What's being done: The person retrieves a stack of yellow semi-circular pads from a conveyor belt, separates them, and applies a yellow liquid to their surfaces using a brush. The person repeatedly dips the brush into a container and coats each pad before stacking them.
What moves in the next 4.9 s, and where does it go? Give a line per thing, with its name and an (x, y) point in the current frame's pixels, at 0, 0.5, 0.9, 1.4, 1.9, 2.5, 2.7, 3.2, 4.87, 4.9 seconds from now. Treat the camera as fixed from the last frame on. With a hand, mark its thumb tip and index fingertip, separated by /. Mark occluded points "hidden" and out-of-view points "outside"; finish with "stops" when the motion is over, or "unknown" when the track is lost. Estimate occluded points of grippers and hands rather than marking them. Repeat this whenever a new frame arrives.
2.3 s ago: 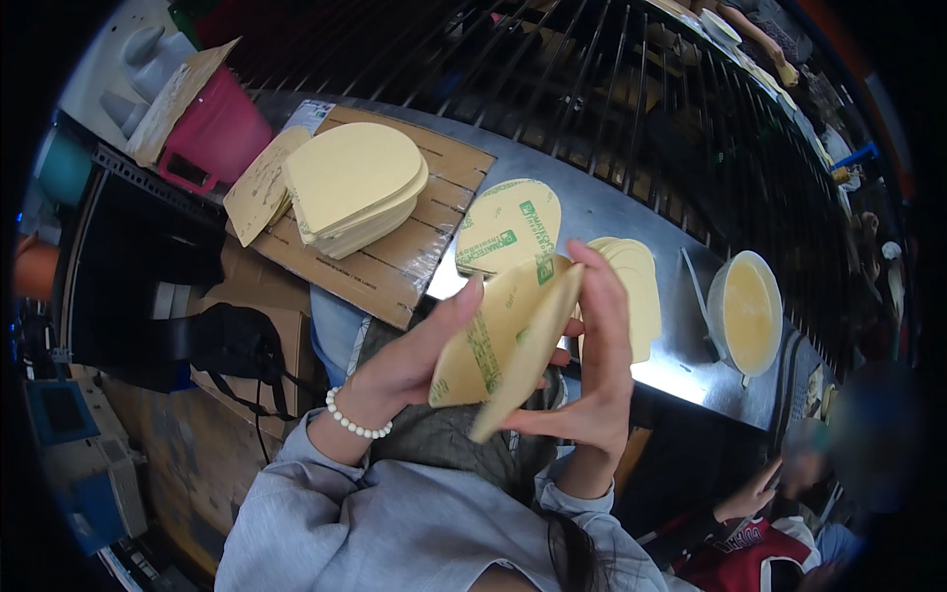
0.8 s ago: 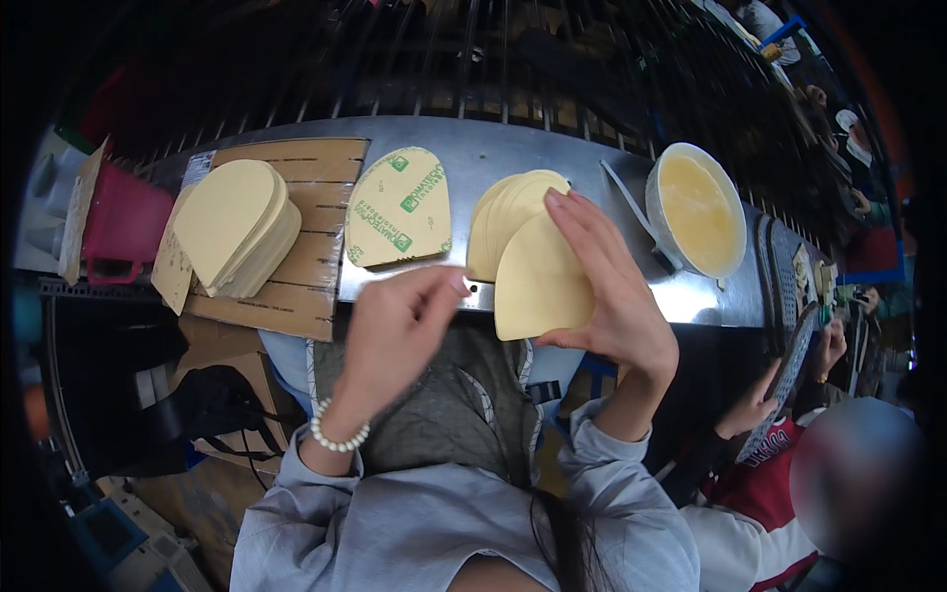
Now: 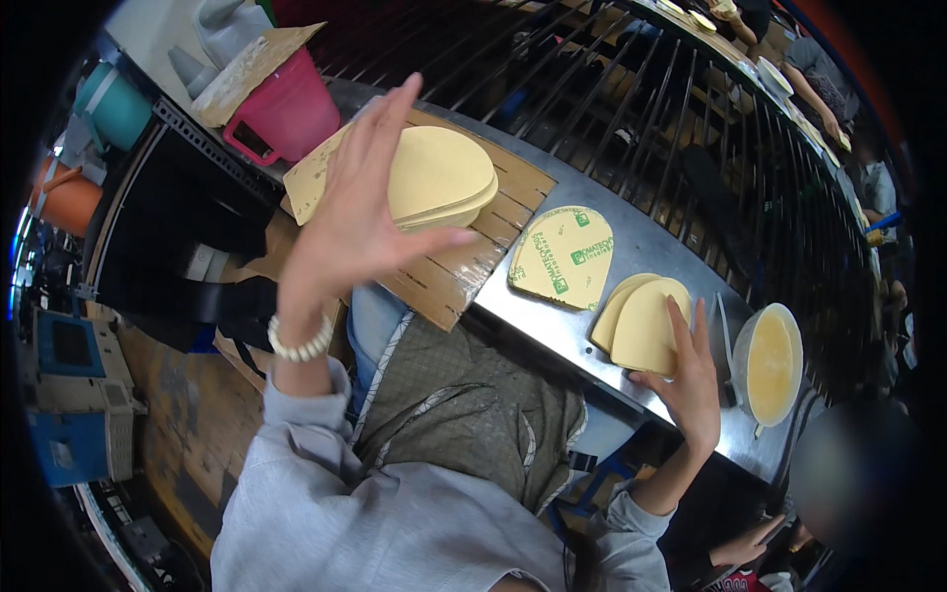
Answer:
plain yellow pad: (650, 324) (672, 305) stops
plain yellow pad: (432, 170) (497, 218) (583, 336) (598, 366) (616, 373) (626, 382) (631, 385) (639, 385) (602, 395) (602, 391)
green-printed yellow pad: hidden hidden hidden (560, 346) (559, 343) (572, 354) (577, 358) (567, 353) (541, 368) (542, 363)
left hand: (461, 228)/(436, 102) (503, 288)/(449, 104) (528, 302)/(587, 284) (524, 355)/(604, 314) (580, 357)/(601, 312) (592, 374)/(614, 327) (593, 381)/(614, 332) (577, 371)/(604, 328) (541, 407)/(572, 336) (541, 406)/(572, 334)
right hand: (631, 384)/(674, 298) (582, 358)/(656, 264) (604, 347)/(673, 272) (554, 407)/(635, 291) (546, 425)/(647, 294) (547, 454)/(662, 310) (550, 457)/(665, 314) (555, 461)/(665, 312) (548, 444)/(626, 325) (548, 443)/(627, 325)

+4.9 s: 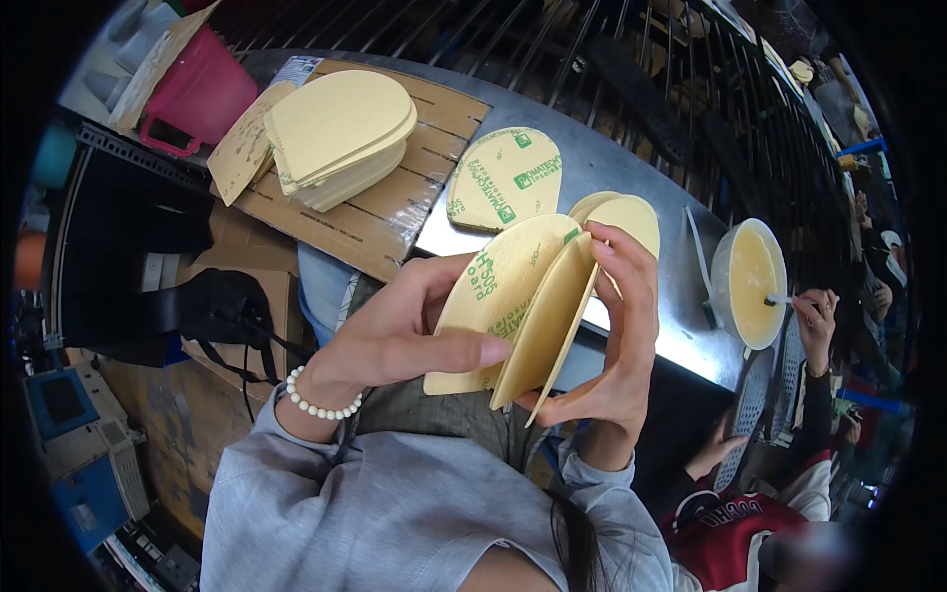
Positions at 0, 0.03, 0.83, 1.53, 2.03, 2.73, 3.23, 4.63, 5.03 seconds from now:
plain yellow pad: (562, 329) (562, 322) (677, 327) (625, 246) stops
green-printed yellow pad: (493, 303) (492, 297) (520, 297) (509, 176) (496, 173) stops
plain yellow pad: (340, 121) (340, 121) (340, 121) (340, 121) (340, 121) (534, 220) (661, 270) (585, 300) (538, 300)
green-printed yellow pad: hidden hidden hidden hidden hidden (322, 117) (324, 102) (494, 280) (504, 305)
left hand: (492, 350)/(522, 264) (492, 349)/(521, 262) (484, 305)/(493, 232) (465, 165)/(461, 130) (409, 217)/(363, 94) (484, 326)/(462, 108) (333, 157)/(306, 35) (486, 207)/(545, 220) (522, 268)/(557, 234)
right hand: (514, 388)/(581, 244) (514, 387)/(582, 244) (593, 411)/(683, 244) (598, 307)/(632, 187) (524, 238)/(576, 179) (531, 248)/(605, 169) (694, 234)/(704, 207) (509, 399)/(597, 213) (496, 388)/(556, 228)

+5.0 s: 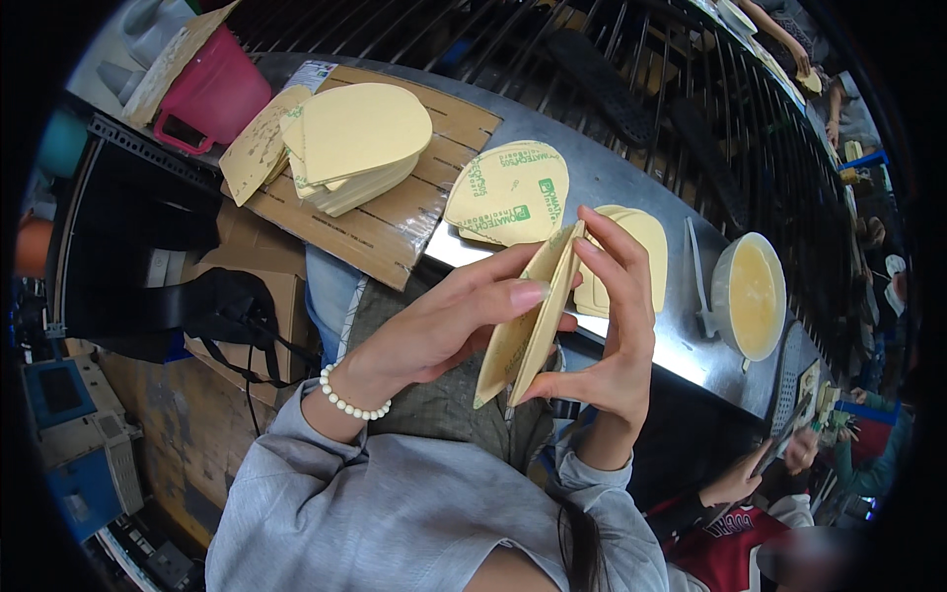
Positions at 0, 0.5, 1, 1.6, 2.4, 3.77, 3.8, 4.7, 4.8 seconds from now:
stack of plain yellow pads: (624, 260) (624, 260) (624, 260) (624, 260) (607, 258) (637, 262) (647, 263) (643, 309) (649, 307)
plain yellow pad: (547, 314) (543, 327) (516, 347) (728, 325) (618, 260) hidden hidden hidden hidden
green-printed yellow pad: (515, 318) (501, 330) (468, 313) (519, 253) (531, 192) (510, 195) stops
left hand: (534, 282)/(566, 251) (520, 293)/(553, 257) (492, 340)/(527, 258) (473, 243)/(472, 188) (537, 260)/(537, 137) (596, 344)/(598, 271) (598, 344)/(599, 272) (600, 312)/(621, 258) (595, 317)/(618, 269)
right hand: (504, 399)/(567, 245) (508, 413)/(567, 262) (498, 407)/(526, 297) (663, 384)/(753, 268) (593, 311)/(627, 215) (648, 278)/(696, 245) (653, 286)/(703, 250) (633, 331)/(647, 304) (636, 333)/(652, 314)

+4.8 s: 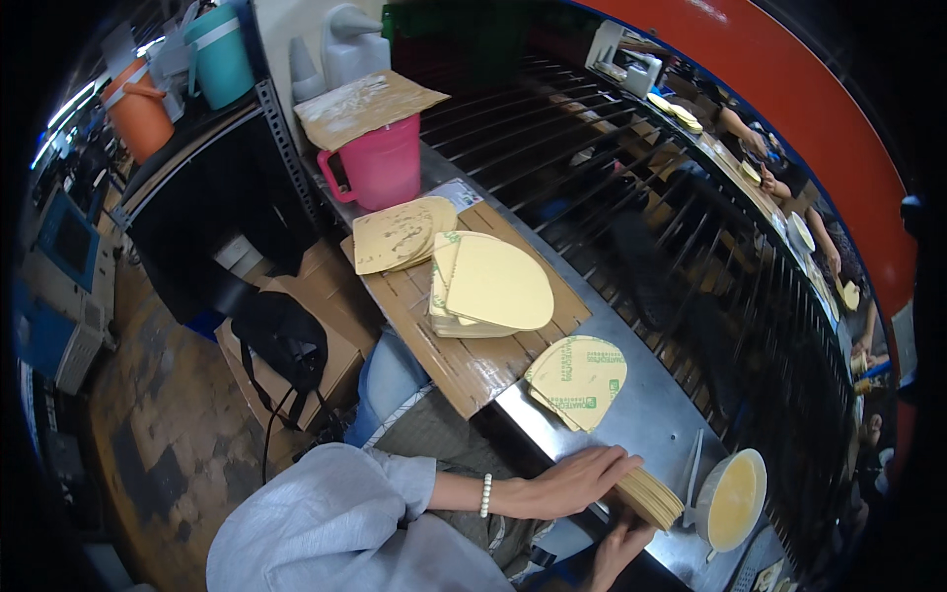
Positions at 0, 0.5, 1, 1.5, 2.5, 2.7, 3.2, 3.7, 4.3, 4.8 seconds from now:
white brush with dark bristles: (694, 474) (694, 474) (694, 474) (694, 474) (786, 576) outside (669, 470) (639, 465) (664, 496) (645, 479)
stack of green-printed yellow pads: (576, 382) (576, 382) (576, 382) (576, 382) (583, 382) (583, 382) (588, 415) (603, 422) (618, 414) (620, 434)
stack of plain yellow pads: (645, 494) (597, 384) (410, 198) (404, 203) (415, 219) stops
left hand: (600, 491)/(634, 458) (530, 369)/(547, 329) (397, 186)/(401, 201) (374, 204)/(375, 212) (529, 427)/(620, 357) (537, 430)/(612, 361) (586, 401)/(571, 344) (598, 425)/(569, 393) (607, 481)/(634, 432) (628, 393)/(627, 369)
right hand: (625, 513)/(644, 501) (601, 560)/(619, 500) (648, 526)/(645, 517) (636, 531)/(636, 525) (782, 573)/(797, 557) outside/(814, 590) (655, 496)/(661, 479) (621, 466)/(612, 460) (648, 503)/(639, 488) (634, 479)/(634, 460)

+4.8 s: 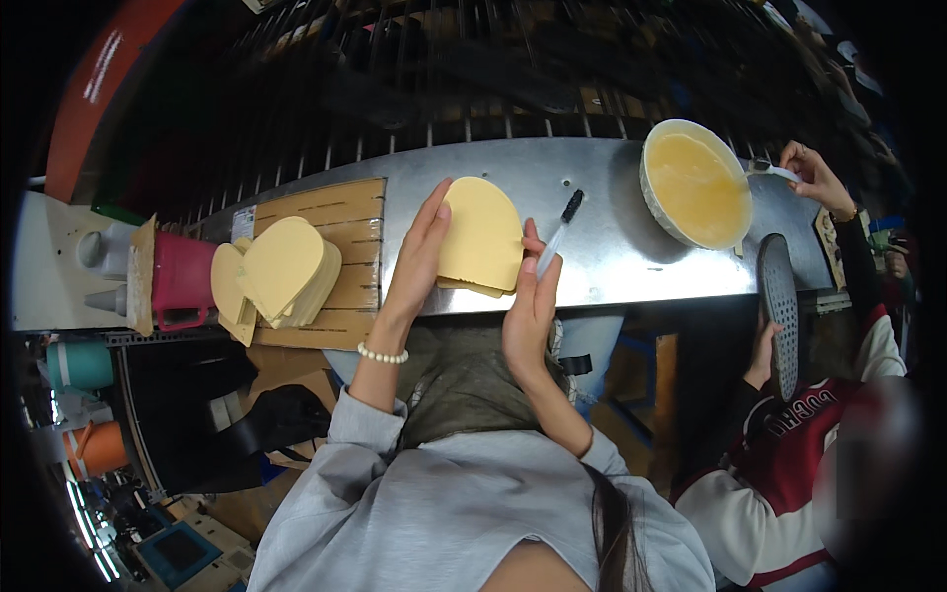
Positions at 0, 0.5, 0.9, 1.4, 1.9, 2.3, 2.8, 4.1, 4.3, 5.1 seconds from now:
white brush with dark bristles: (552, 244) (585, 217) (566, 212) (556, 192) (171, 241) (130, 294) (188, 308) (206, 251) (193, 247) (174, 291)
glue-stained cardboard sheet: (142, 277) (142, 277) (142, 277) (142, 277) (142, 277) (139, 304) (132, 321) (158, 299) (158, 299) (144, 308)
left hand: (445, 206)/(442, 182) (431, 219)/(430, 190) (495, 253)/(447, 188) (495, 315)/(441, 195) (153, 337)/(162, 338) (166, 334)/(150, 337) (169, 366)/(149, 365) (178, 359)/(178, 341) (181, 368)/(176, 342) (169, 350)/(165, 334)
right hand: (534, 257)/(524, 239) (559, 230)/(549, 213) (548, 222)/(534, 208) (542, 240)/(531, 211) (188, 238)/(171, 228) (143, 287)/(127, 286) (208, 305)/(182, 301) (228, 287)/(210, 257) (222, 269)/(189, 239) (188, 264)/(174, 274)

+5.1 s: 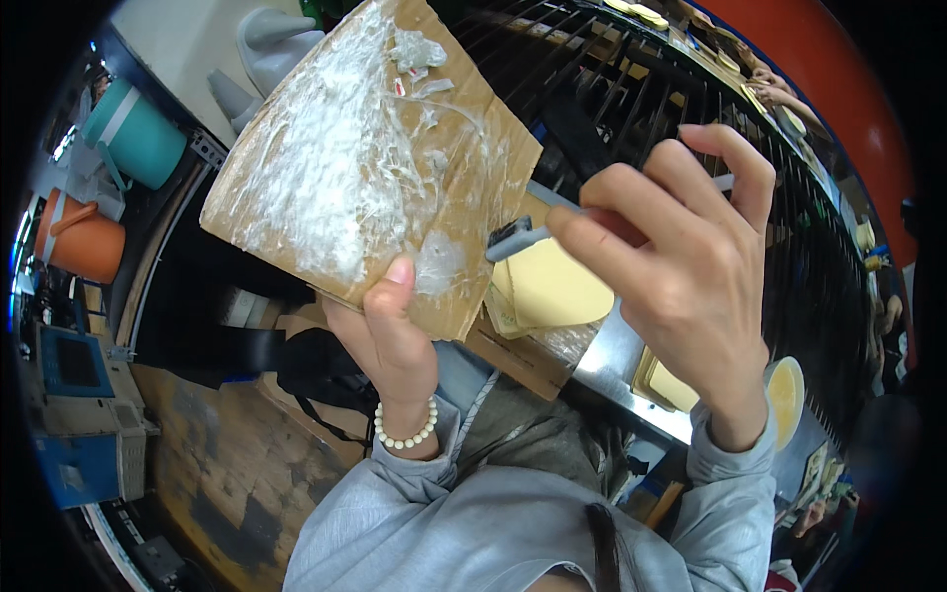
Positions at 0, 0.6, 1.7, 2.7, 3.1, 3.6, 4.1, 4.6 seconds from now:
white brush with dark bristles: (536, 234) (725, 297) (783, 432) (806, 432) (793, 431) (809, 452) (823, 462) (835, 443)
glue-stained cardboard sheet: (373, 170) (329, 127) (287, 90) (433, 117) stops
stack of green-printed yellow pads: (666, 382) (666, 382) (666, 382) (667, 363) (662, 359) (660, 360) (665, 363) (673, 359)
left hand: (392, 267)/(377, 230) (285, 162)/(271, 148) (262, 116)/(224, 120) (639, 407)/(670, 308) (637, 393)/(660, 305) (628, 399)/(659, 293) (634, 409)/(666, 298) (651, 391)/(671, 317)
right hand: (607, 241)/(579, 228) (733, 333)/(720, 311) (788, 446)/(790, 441) (803, 450)/(809, 442) (792, 451)/(796, 442) (810, 462)/(803, 464) (814, 478)/(820, 478) (825, 454)/(817, 443)

